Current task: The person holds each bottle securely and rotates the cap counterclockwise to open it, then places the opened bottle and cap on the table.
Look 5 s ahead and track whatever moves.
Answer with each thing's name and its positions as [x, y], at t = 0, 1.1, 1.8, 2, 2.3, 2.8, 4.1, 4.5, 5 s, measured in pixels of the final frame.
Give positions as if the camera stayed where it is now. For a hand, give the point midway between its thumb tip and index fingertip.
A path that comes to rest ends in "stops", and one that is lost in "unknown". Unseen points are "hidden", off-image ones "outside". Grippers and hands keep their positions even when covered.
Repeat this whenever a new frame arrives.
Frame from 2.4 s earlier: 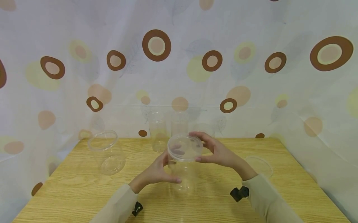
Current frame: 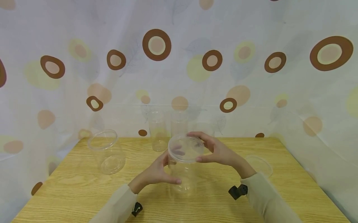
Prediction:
wide clear plastic jar: [184, 173] [184, 172] [183, 169] [184, 169] [184, 169] [184, 173] [184, 174] [184, 174] [175, 169]
wide clear plastic lid: [186, 148] [186, 146] [184, 145] [185, 144] [185, 145] [186, 148] [186, 148] [189, 143] [203, 136]
left hand: [185, 160] [185, 159] [184, 156] [184, 156] [184, 157] [185, 159] [185, 160] [185, 161] [175, 159]
right hand: [195, 146] [194, 145] [196, 144] [195, 144] [194, 144] [197, 144] [197, 143] [199, 139] [211, 133]

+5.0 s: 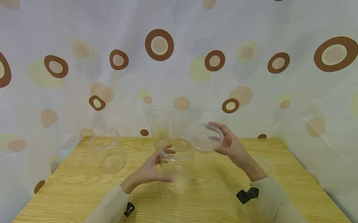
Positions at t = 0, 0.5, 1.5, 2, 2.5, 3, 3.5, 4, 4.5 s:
wide clear plastic jar: [177, 170] [160, 166] [136, 159] stops
wide clear plastic lid: [205, 136] [216, 139] [231, 153] [231, 160] [235, 164] [237, 168] stops
left hand: [177, 159] [162, 156] [139, 153] [138, 154] [137, 154] [138, 159] [138, 158] [133, 154] [130, 144]
right hand: [213, 134] [224, 137] [234, 148] [232, 155] [230, 158] [229, 165] [230, 167] [229, 163] [224, 152]

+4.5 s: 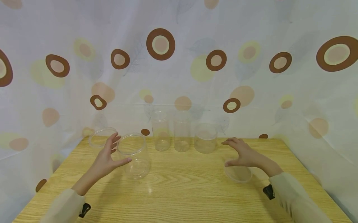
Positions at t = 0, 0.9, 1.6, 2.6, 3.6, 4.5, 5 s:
tall narrow clear plastic jar: [162, 133] [162, 133] [162, 133] [161, 132] [164, 129] [178, 145] [180, 149]
small clear plastic lid: [161, 114] [161, 114] [161, 114] [159, 115] [163, 109] [178, 122] [180, 124]
left hand: [131, 144] [152, 126] [158, 121] [161, 122] [165, 118] [179, 132] [184, 140]
right hand: [225, 152] [197, 126] [177, 112] [167, 114] [172, 109] [184, 120] [187, 121]

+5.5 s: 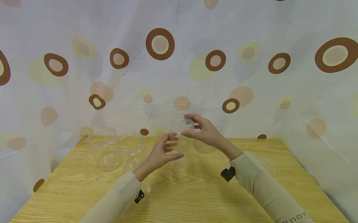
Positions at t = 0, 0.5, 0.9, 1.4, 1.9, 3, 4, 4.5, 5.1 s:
tall narrow clear plastic jar: [181, 153] [181, 156] [181, 159] [181, 160] [181, 158] [181, 161] stops
small clear plastic lid: [182, 126] [184, 129] [183, 132] stops
left hand: [184, 142] [184, 146] [185, 149] [186, 151] stops
right hand: [187, 124] [187, 127] [187, 131] [188, 130] [188, 131] [190, 133] stops

